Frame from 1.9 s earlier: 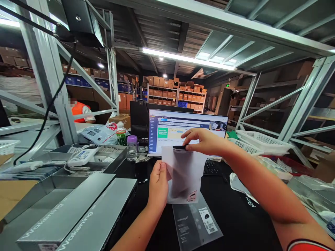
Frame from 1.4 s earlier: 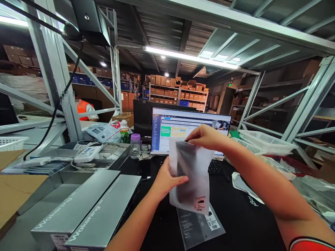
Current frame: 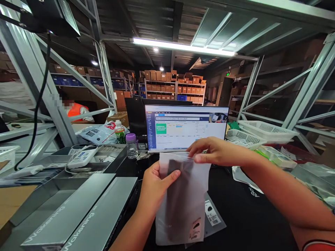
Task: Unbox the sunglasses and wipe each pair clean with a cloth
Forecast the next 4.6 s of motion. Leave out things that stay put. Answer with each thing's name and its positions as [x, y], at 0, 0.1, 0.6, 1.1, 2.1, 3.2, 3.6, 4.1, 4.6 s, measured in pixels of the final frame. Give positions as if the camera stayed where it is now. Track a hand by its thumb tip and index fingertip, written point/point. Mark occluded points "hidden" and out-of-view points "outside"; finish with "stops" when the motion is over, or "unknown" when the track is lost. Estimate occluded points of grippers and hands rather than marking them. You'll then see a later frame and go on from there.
frosted Wakening bag with dark cloth: [182, 197] [179, 195] [189, 198] [188, 186] [203, 196] [201, 235] [206, 233] [212, 226] [192, 208]
left hand: [181, 171]/[176, 162] [179, 170]/[174, 161] [177, 171]/[173, 161] [186, 173]/[181, 164] [203, 172]/[195, 164] [182, 187]/[180, 194] [179, 192]/[177, 201] [181, 196]/[175, 194] [173, 186]/[163, 176]
right hand: [190, 163]/[190, 162] [192, 167]/[192, 163] [198, 151]/[198, 131] [193, 163]/[195, 162] [193, 179]/[195, 171] [181, 190]/[182, 196] [185, 184]/[186, 190] [192, 178]/[189, 176] [187, 228]/[181, 189]

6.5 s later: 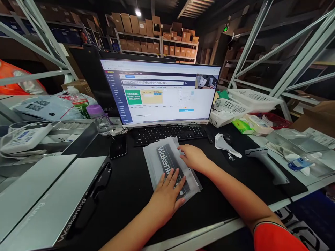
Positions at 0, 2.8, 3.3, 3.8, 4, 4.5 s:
frosted Wakening bag with dark cloth: [171, 167] [119, 137] [114, 147] stops
silver and red Wakening box sleeve: [60, 206] [60, 206] [60, 206] [60, 206] [58, 221] [81, 195]
left hand: [181, 196]/[186, 177] [170, 219]/[165, 209] unknown
right hand: [181, 157]/[177, 149] [105, 128]/[119, 129] [91, 140]/[104, 138] [88, 174]/[41, 177] [99, 205]/[18, 222] [113, 199]/[76, 162]

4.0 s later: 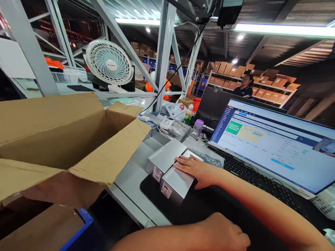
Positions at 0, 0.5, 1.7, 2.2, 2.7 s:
silver and red Wakening box sleeve: [179, 180] [209, 178] [259, 222] [258, 223] [257, 224]
left hand: outside/[240, 245] [243, 243]/[256, 239] [241, 227]/[237, 192] unknown
right hand: [198, 190]/[173, 166] [227, 199]/[219, 157] [293, 237]/[282, 236] unknown

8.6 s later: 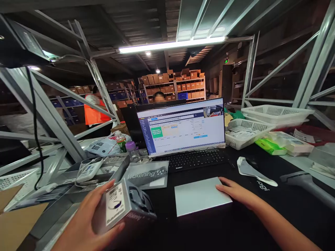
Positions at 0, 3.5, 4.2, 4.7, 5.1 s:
silver inner box tray: [202, 196] hidden hidden [185, 237] [184, 242]
white instruction card: hidden [199, 220] outside stops
small white tag: hidden [194, 177] [204, 175] [190, 238] [190, 238]
right hand: [217, 185]/[213, 178] [195, 209]/[190, 197] [202, 173]/[203, 174] [201, 201]/[190, 183] [218, 212]/[198, 186]

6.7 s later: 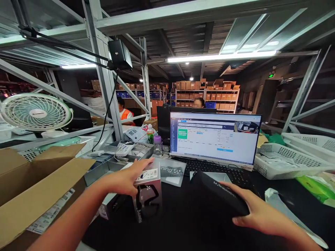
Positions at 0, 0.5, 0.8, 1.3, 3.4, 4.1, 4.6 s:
silver and red Wakening box sleeve: [147, 190] [153, 185] [152, 186] [153, 190] stops
black zippered sunglasses case: [219, 196] [212, 210] [210, 212] [202, 211] [200, 189] [220, 213] [199, 202]
left hand: [137, 189]/[154, 160] [142, 191]/[155, 156] [149, 185]/[139, 157] [140, 193]/[148, 156] [199, 182]/[183, 168] [219, 235]/[209, 196] [203, 220]/[194, 199]
right hand: [237, 221]/[219, 183] [233, 235]/[213, 194] [232, 238]/[212, 197] [223, 235]/[206, 200] unknown

